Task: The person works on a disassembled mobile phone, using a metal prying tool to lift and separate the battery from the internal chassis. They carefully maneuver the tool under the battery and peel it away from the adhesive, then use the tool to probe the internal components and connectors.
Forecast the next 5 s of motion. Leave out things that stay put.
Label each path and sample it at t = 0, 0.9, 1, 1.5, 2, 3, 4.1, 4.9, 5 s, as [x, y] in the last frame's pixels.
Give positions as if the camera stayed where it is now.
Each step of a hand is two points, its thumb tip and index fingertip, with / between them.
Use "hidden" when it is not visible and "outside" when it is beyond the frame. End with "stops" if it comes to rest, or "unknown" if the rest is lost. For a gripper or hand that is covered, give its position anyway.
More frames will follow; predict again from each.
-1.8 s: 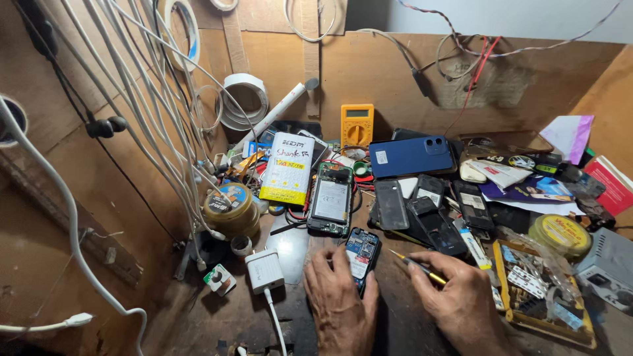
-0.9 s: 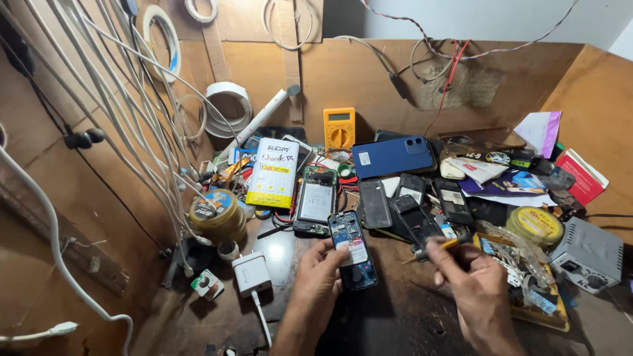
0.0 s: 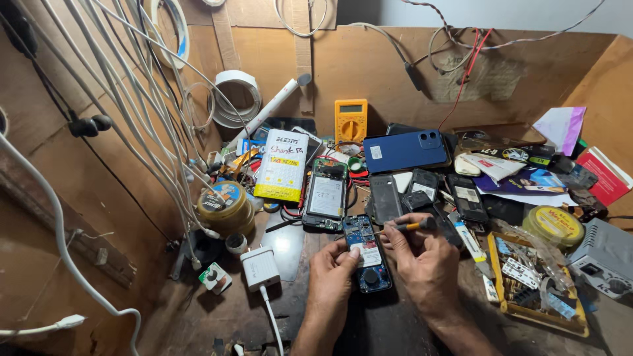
yellow and black screwdriver: [408, 226] [404, 228] [404, 228] [407, 227] [424, 218] [417, 231] [426, 221] [396, 232] [400, 233]
left hand: [357, 248]/[360, 241] [352, 244]/[367, 239] [352, 245]/[367, 240] [369, 238]/[381, 241] [389, 257]/[367, 240] [389, 250]/[377, 240] [369, 275]/[350, 227] [369, 279]/[343, 223] [368, 280]/[342, 226]
right hand: [390, 230]/[394, 224] [406, 222]/[398, 226] [406, 222]/[398, 226] [405, 220]/[395, 225] [415, 215]/[412, 219] [411, 221]/[402, 226] [430, 214]/[414, 220] [382, 245]/[379, 232] [384, 245]/[382, 231]

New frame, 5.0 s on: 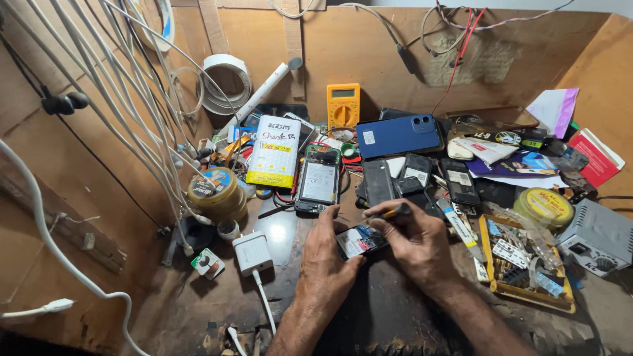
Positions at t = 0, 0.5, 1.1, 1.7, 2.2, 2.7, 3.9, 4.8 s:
yellow and black screwdriver: [390, 214] [375, 197] [365, 192] [403, 186] [371, 215] [445, 175] [411, 219] [396, 246]
blue phone circuit board: [358, 240] [360, 240] [363, 239] [363, 234] [321, 221] [340, 220] [357, 241] [351, 228]
black phone housing with keypad: [360, 244] [362, 244] [366, 244] [366, 240] [358, 245] [429, 202] [421, 191] [421, 191]
left hand: [359, 260]/[333, 208] [360, 258]/[336, 207] [360, 256]/[350, 227] [364, 254]/[350, 223] [329, 236]/[307, 212] [346, 237]/[322, 207] [357, 254]/[342, 229] [360, 243]/[340, 217]
right hand: [374, 225]/[371, 212] [368, 202]/[371, 202] [358, 186]/[361, 197] [401, 172]/[396, 180] [370, 267]/[360, 216] [409, 208]/[442, 190] [412, 219]/[410, 215] [396, 249]/[394, 234]

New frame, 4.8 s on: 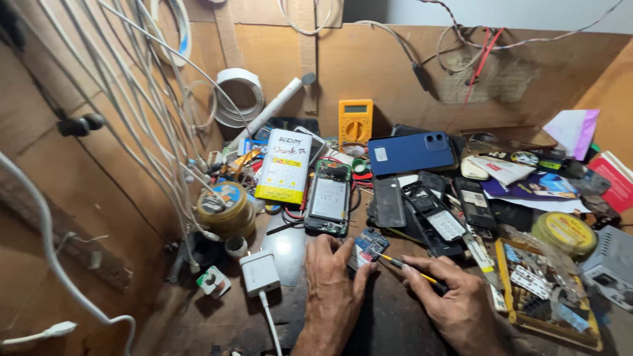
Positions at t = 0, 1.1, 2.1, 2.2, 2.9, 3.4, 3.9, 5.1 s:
yellow and black screwdriver: [409, 271] [409, 272] [406, 273] [411, 272] [425, 265] [422, 262] [421, 260] hidden
blue phone circuit board: [363, 251] [365, 251] [366, 250] [365, 250] [367, 255] [369, 256] [370, 258] [362, 222]
left hand: [372, 266]/[351, 239] [371, 266]/[351, 240] [373, 266]/[353, 238] [371, 267]/[352, 241] [367, 272]/[354, 239] [361, 268]/[355, 240] [364, 276]/[359, 239] [362, 231]/[345, 200]
right hand: [410, 274]/[407, 258] [406, 272]/[406, 263] [407, 269]/[410, 267] [409, 268]/[411, 264] [424, 265]/[432, 259] [422, 271]/[431, 261] [421, 270]/[433, 260] [389, 243]/[385, 234]

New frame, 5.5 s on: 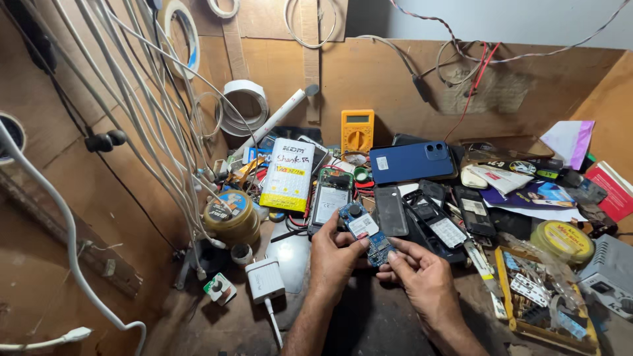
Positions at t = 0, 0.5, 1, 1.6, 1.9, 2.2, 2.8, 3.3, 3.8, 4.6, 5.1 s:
yellow and black screwdriver: hidden hidden [419, 260] [424, 282] [407, 292] [398, 294] [410, 294] [390, 299] [394, 296] [404, 298] [406, 290]
left hand: [366, 242]/[349, 207] [366, 242]/[348, 207] [366, 241]/[343, 206] [361, 242]/[334, 215] stops
right hand: [391, 254]/[388, 242] [392, 255]/[387, 241] [413, 261]/[416, 248] [420, 281]/[426, 270] [404, 287]/[408, 275] [393, 297]/[397, 285] [401, 291]/[406, 277] [386, 306]/[383, 285] [389, 305]/[385, 283] [399, 304]/[399, 287] [397, 297]/[399, 280]

